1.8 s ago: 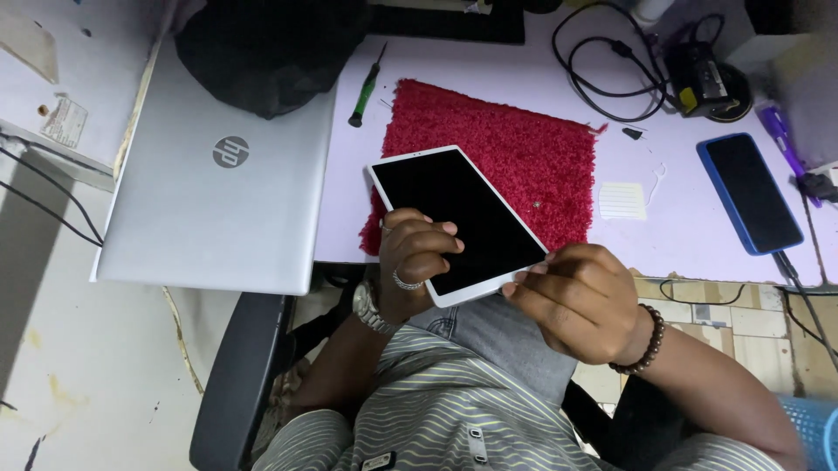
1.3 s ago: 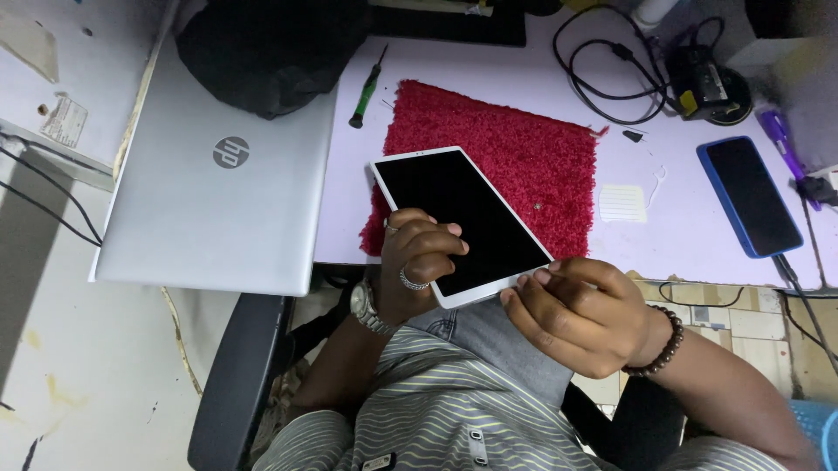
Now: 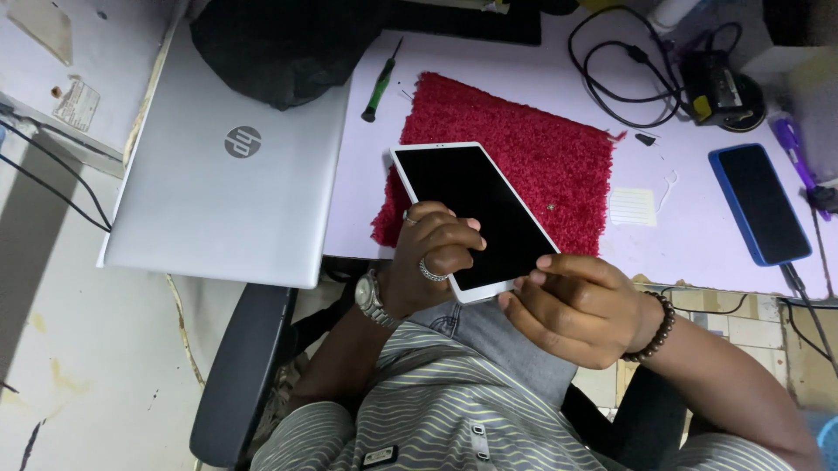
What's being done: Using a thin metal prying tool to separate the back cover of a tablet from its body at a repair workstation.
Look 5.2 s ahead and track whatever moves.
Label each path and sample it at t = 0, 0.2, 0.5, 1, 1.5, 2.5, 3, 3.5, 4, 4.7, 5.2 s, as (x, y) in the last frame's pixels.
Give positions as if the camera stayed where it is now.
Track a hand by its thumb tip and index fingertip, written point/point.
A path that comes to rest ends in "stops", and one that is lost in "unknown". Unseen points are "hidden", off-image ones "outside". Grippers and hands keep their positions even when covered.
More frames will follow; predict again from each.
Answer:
white and silver tablet: (477, 218) (483, 219) (487, 220) (487, 220) (491, 219) (470, 199) (485, 208) (485, 198) (472, 184) (478, 179) (472, 190)
red shaggy mat: (500, 173) (500, 173) (500, 173) (500, 173) (500, 173) (500, 173) (500, 173) (500, 173) (568, 184) (563, 183) (578, 179)
left hand: (482, 250)/(468, 264) (477, 245)/(472, 261) (478, 240)/(478, 261) (491, 255)/(478, 261) (482, 241)/(484, 262) (522, 225)/(521, 221) (535, 231)/(536, 234) (537, 220)/(544, 220) (545, 216)/(568, 177) (577, 247)/(582, 182) (549, 230)/(536, 230)
right hand: (514, 284)/(503, 302) (512, 299)/(505, 306) (519, 306)/(509, 305) (517, 306)/(507, 300) (508, 292)/(499, 305) (537, 278)/(531, 278) (546, 284)/(540, 293) (560, 261)/(560, 268) (591, 227)/(592, 227) (586, 227)/(588, 227) (559, 253)/(544, 257)

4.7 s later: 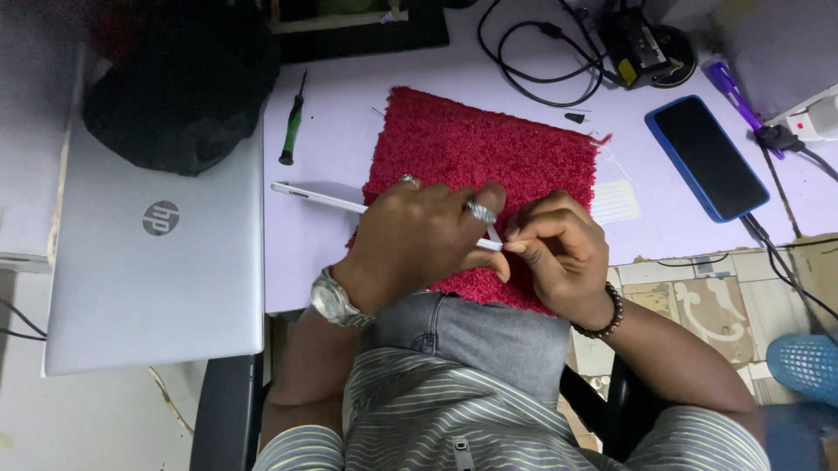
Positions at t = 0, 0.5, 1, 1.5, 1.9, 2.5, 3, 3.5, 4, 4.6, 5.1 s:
white and silver tablet: (388, 213) (382, 227) (382, 208) (377, 229) (378, 229) (378, 224) (380, 214) (380, 212) (367, 219) (370, 240) (372, 239)
red shaggy mat: (475, 199) (491, 190) (468, 206) (439, 225) (442, 220) (442, 220) (442, 220) (442, 220) (430, 198) (422, 219) (422, 219)
thin metal prying tool: hidden hidden hidden hidden (503, 259) (500, 258) (498, 250) (499, 249) (483, 249) (498, 248) hidden
left hand: (504, 261)/(494, 194) (470, 251)/(460, 252) (454, 218)/(455, 212) (473, 263)/(456, 247) (480, 269)/(463, 245) (479, 266)/(463, 246) (473, 261)/(461, 241) (476, 258)/(468, 223) (451, 242)/(427, 218) (478, 262)/(435, 227) (477, 262)/(438, 228)
right hand: (509, 238)/(514, 237) (487, 271)/(475, 276) (500, 208)/(511, 204) (495, 222)/(496, 217) (506, 261)/(507, 255) (505, 255)/(504, 255) (500, 247)/(498, 247) (510, 246)/(497, 249) (486, 249)/(482, 251) (502, 250)/(497, 250) (511, 254)/(495, 252)

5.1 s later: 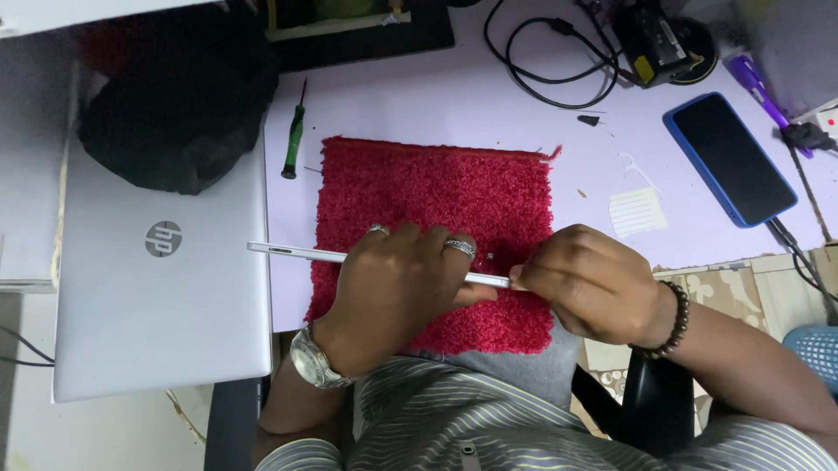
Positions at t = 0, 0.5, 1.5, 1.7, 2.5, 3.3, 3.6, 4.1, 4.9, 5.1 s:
left hand: (490, 286)/(448, 251) (490, 295)/(461, 264) (465, 282)/(465, 278) (456, 280)/(469, 279) (460, 283)/(471, 276) (456, 279)/(476, 271) (457, 274)/(476, 269) (449, 273)/(477, 269) (455, 279)/(479, 259) (462, 273)/(478, 257)
right hand: (526, 283)/(509, 281) (527, 294)/(512, 281) (538, 304)/(521, 305) (527, 310)/(520, 308) (529, 309)/(520, 310) (517, 316)/(511, 306) (520, 313)/(514, 302) (513, 314)/(513, 305) (515, 304)/(507, 303) (547, 287)/(523, 304)

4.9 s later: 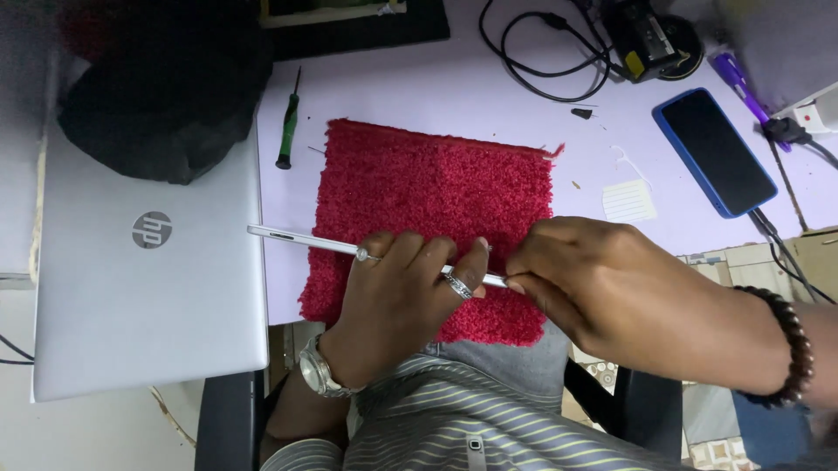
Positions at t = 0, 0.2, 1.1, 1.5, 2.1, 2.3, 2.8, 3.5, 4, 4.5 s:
red shaggy mat: (431, 230) (431, 230) (431, 230) (431, 230) (431, 230) (431, 230) (421, 238) (375, 240) stops
thin metal prying tool: hidden hidden (519, 269) (517, 267) (514, 268) (511, 263) (503, 254) (494, 282) (444, 285) (422, 263)
left hand: (454, 266)/(478, 245) (462, 259)/(479, 243) (468, 251)/(479, 235) (468, 252)/(482, 234) (468, 254)/(487, 234) (483, 266)/(489, 226) (420, 238)/(398, 231) (417, 255)/(392, 256) (405, 265)/(392, 261) (419, 254)/(402, 232)
right hand: (517, 288)/(509, 287) (548, 271)/(524, 288) (582, 280)/(535, 275) (562, 273)/(537, 262) (562, 279)/(535, 267) (558, 271)/(532, 259) (563, 258)/(519, 249) (537, 276)/(503, 269) (480, 292)/(444, 286) (448, 276)/(417, 260)

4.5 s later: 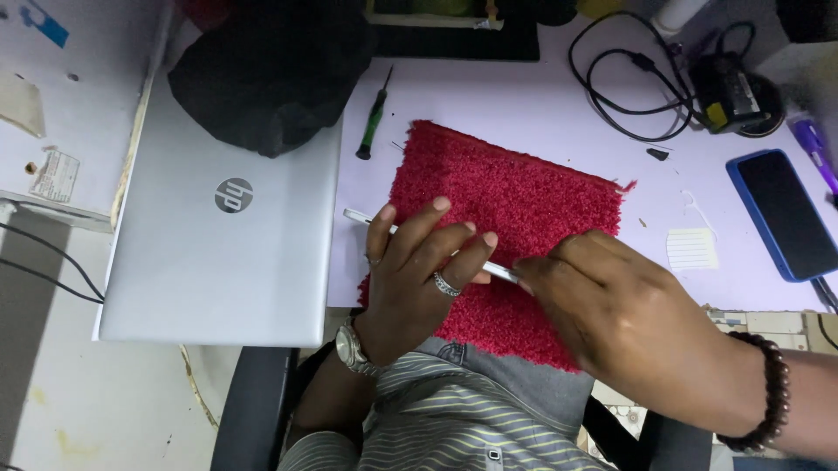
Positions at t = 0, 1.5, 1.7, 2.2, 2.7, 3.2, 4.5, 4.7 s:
white and silver tablet: (461, 255) (462, 260) (463, 260) (467, 263) (504, 297) (500, 304) (502, 283) (502, 280)
thin metal prying tool: (515, 272) (478, 263) (474, 262) (470, 263) (524, 339) (541, 350) (516, 308) (511, 305)
left hand: (495, 263)/(488, 238) (463, 276)/(413, 219) (465, 273)/(414, 217) (479, 280)/(415, 228) (510, 343)/(410, 332) (506, 351)/(399, 329) (509, 316)/(417, 286) (503, 313)/(429, 279)
right hand: (537, 289)/(512, 269) (490, 274)/(479, 260) (486, 272)/(476, 259) (489, 275)/(476, 261) (540, 351)/(532, 337) (561, 357)/(550, 349) (539, 318)/(517, 308) (528, 315)/(518, 308)

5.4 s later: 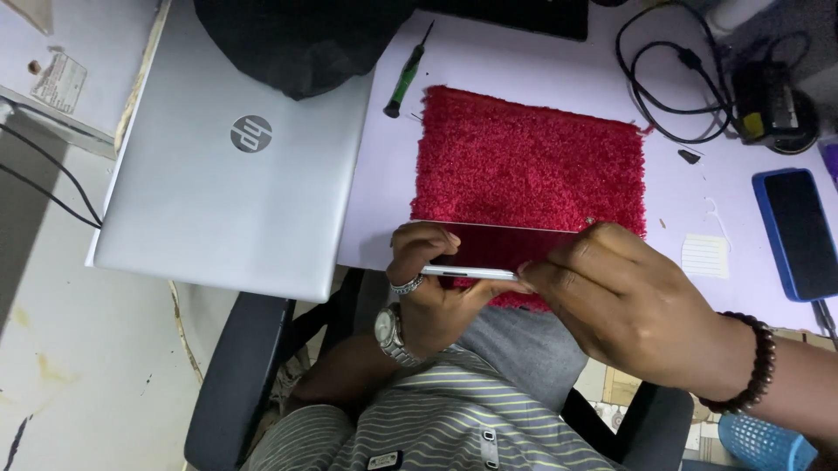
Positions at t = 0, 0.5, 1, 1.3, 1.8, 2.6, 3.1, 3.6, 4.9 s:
white and silver tablet: (524, 254) (526, 254) (527, 248) (530, 250) (528, 256) (524, 254) (550, 216) (544, 189) (483, 208)
thin metal prying tool: (520, 275) (515, 275) hidden hidden hidden hidden hidden hidden (685, 204)
left hand: (532, 284)/(440, 248) (528, 282)/(442, 248) (525, 283)/(445, 245) (532, 288)/(446, 246) (510, 271)/(448, 256) (494, 253)/(443, 250) (531, 218)/(447, 177) (508, 162)/(446, 126) (516, 250)/(454, 158)
right hand: (540, 285)/(521, 267) (534, 285)/(515, 269) (529, 286)/(515, 273) (532, 292)/(515, 268) (507, 286)/(488, 272) (490, 282)/(475, 271) (638, 118)/(629, 115) (595, 204)/(606, 150) (625, 301)/(615, 254)

